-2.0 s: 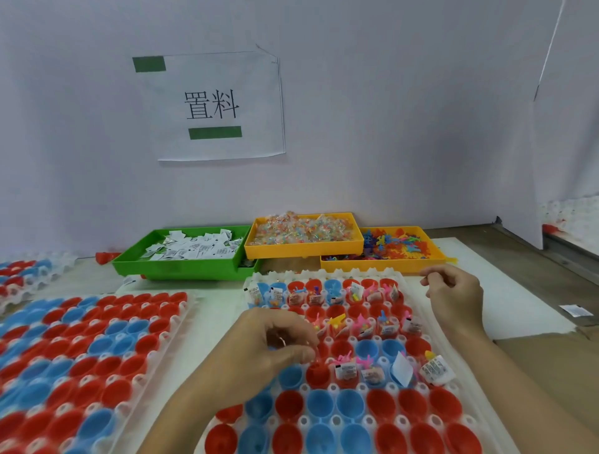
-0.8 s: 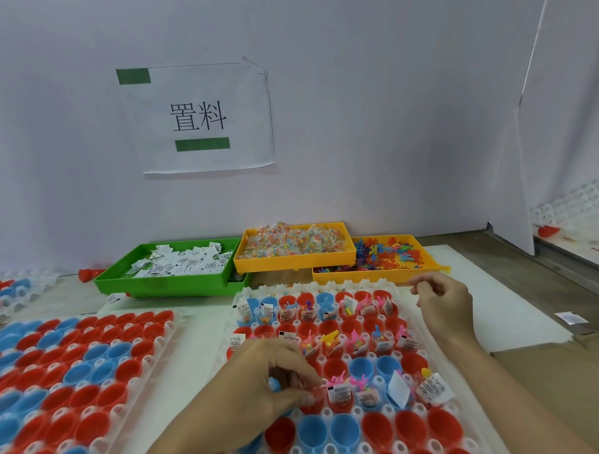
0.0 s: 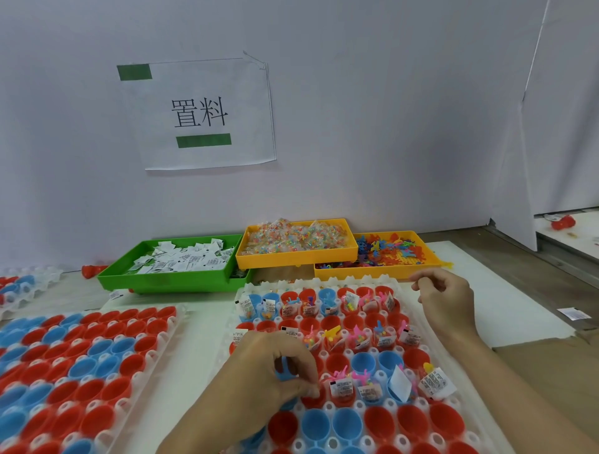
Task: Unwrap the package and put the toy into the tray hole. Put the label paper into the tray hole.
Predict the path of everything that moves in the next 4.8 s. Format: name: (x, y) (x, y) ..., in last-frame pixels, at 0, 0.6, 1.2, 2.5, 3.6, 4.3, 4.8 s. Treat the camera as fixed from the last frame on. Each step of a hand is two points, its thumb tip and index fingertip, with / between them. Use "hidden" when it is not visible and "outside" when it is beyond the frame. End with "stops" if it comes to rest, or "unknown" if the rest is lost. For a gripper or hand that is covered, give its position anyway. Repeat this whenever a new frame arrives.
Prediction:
clear packet of colored beads: (316, 388) (316, 393) (316, 395) (307, 399) hidden hidden hidden
white paper label: hidden hidden hidden (209, 241) (306, 381) (312, 395) (312, 395)
left hand: (327, 389)/(321, 392) (318, 382)/(326, 384) (323, 390)/(318, 390) (211, 234)/(207, 234) (312, 378)/(319, 369) (320, 400)/(319, 394) (328, 400)/(318, 381)

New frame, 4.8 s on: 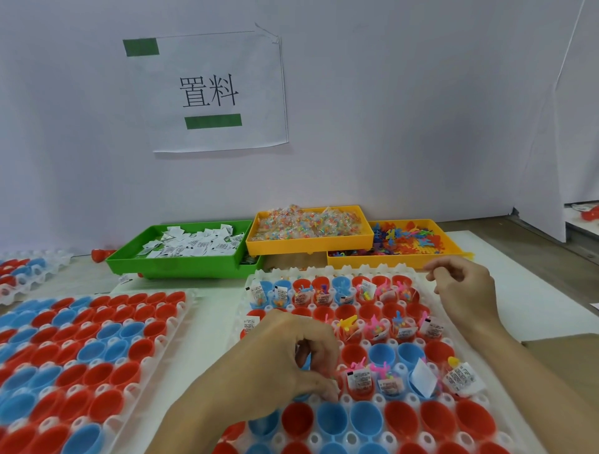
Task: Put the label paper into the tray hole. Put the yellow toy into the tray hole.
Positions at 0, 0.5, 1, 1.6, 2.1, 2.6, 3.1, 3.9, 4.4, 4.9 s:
small red plastic toy: hidden hidden hidden hidden (419, 241) (413, 243) (353, 291) (283, 282) (300, 368) (302, 376)
left hand: (346, 392)/(336, 373) (351, 401)/(336, 383) (342, 337)/(345, 337) (234, 269)/(256, 278) (229, 270)/(251, 280) (246, 271)/(269, 280) (370, 339)/(356, 305) (286, 284)/(291, 284) (300, 349)/(310, 355) (308, 363)/(312, 359)
right hand: (440, 266)/(424, 267) (439, 267)/(423, 267) (442, 268)/(426, 267) (433, 231)/(424, 229) (420, 249)/(422, 246) (411, 242)/(409, 227) (353, 291)/(347, 288) (372, 270)/(355, 284) (378, 268)/(362, 282) (379, 269)/(363, 283)

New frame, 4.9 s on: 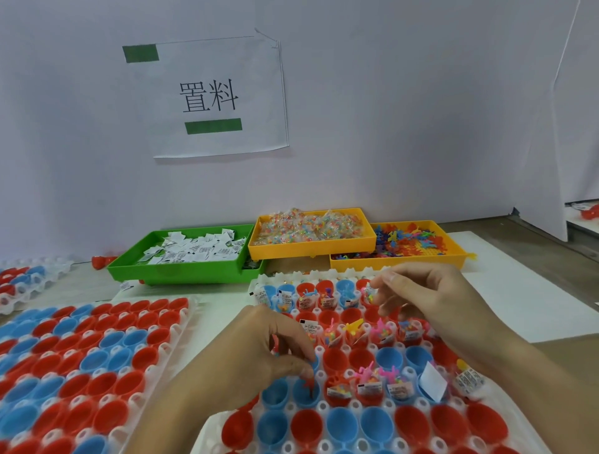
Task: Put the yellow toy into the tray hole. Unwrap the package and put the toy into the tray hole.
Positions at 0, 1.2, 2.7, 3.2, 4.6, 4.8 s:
clear packet of colored beads: hidden hidden (276, 274) (297, 345) (310, 391) (309, 390)
left hand: (316, 369)/(320, 365) (302, 228)/(303, 226) (277, 273)/(285, 269) (297, 349)/(300, 340) (308, 379)/(325, 384) (305, 388)/(323, 377)
right hand: (385, 272)/(369, 286) (430, 255)/(415, 264) (427, 255)/(411, 265) stops

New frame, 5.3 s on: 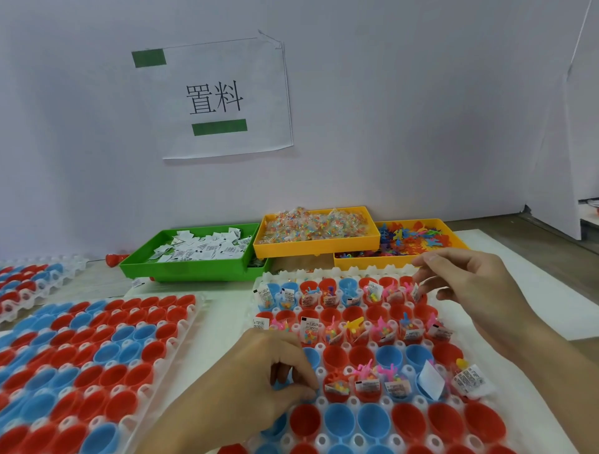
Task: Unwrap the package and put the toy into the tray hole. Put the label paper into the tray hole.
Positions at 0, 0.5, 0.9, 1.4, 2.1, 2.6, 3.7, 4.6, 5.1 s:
white paper label: hidden hidden hidden hidden hidden hidden (210, 220) (324, 304) (323, 333)
left hand: (319, 393)/(322, 389) (315, 387)/(311, 361) (222, 230)/(229, 231) (238, 249)/(229, 249) (238, 236)/(224, 241) (215, 235)/(219, 241) (221, 227)/(218, 219) (327, 325)/(322, 300) (305, 317)/(305, 303)
right hand: (429, 253)/(412, 263) (432, 253)/(415, 262) (431, 255)/(414, 263) (426, 257)/(410, 266) (424, 257)/(408, 267) (423, 256)/(407, 265) (420, 259)/(404, 269) (346, 290)/(330, 295) (314, 323)/(309, 311)

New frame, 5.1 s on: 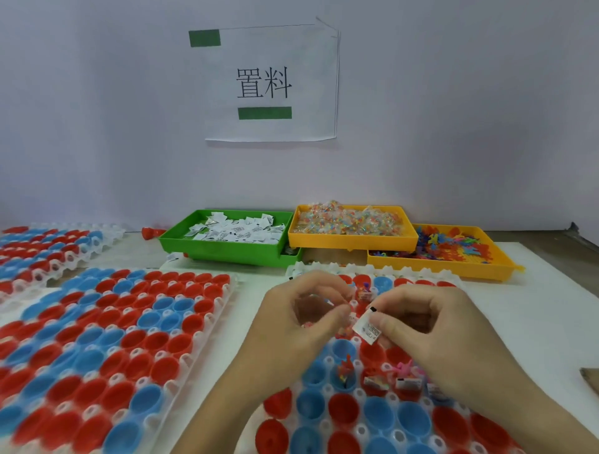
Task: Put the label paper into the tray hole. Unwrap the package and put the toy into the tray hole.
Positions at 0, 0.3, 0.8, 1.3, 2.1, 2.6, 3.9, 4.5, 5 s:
white paper label: (368, 327) (343, 364) (335, 366) (337, 370) (341, 378) stops
small purple plastic toy: hidden hidden hidden hidden hidden hidden (431, 238) (363, 301) (327, 301)
left hand: (351, 309)/(354, 295) (304, 279)/(316, 278) (302, 279)/(313, 276) (305, 283)/(314, 281) (366, 371)/(366, 359) (290, 281)/(304, 281) (293, 283)/(310, 282) (370, 326)/(364, 299) (326, 308)/(336, 298)
right hand: (363, 316)/(360, 304) (336, 363)/(339, 367) (332, 373)/(327, 377) (324, 381)/(333, 377) (486, 262)/(480, 261) (501, 242)/(496, 235) (433, 233)/(428, 224) (367, 310)/(358, 296) (391, 276)/(380, 255)

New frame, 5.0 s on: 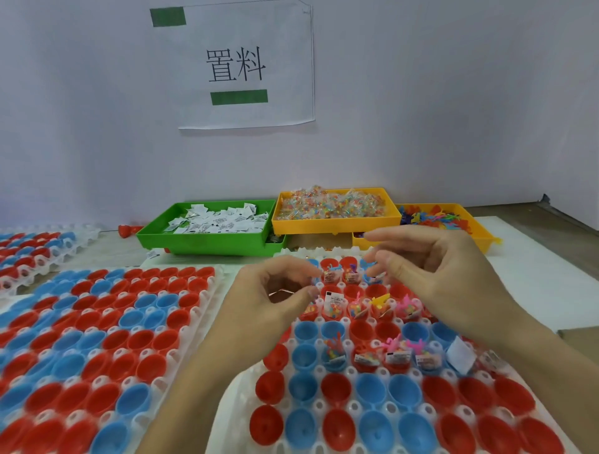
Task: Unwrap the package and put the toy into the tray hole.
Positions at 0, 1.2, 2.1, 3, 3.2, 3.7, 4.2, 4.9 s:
small purple plastic toy: (314, 284) (303, 349) stops
clear packet of colored beads: hidden hidden hidden (352, 202) (352, 203) (350, 242) (343, 291) (340, 293)
left hand: (314, 291)/(323, 280) (298, 339)/(311, 334) (298, 320)/(305, 307) (262, 266)/(278, 265) (263, 266)/(279, 263) (301, 268)/(301, 259) (347, 301)/(338, 288) (347, 308)/(351, 277)
right hand: (377, 254)/(365, 234) (401, 246)/(390, 231) (450, 228)/(439, 220) (346, 209)/(356, 208) (352, 206)/(356, 201) (348, 245)/(341, 228) (347, 299)/(343, 276) (342, 294)/(337, 277)

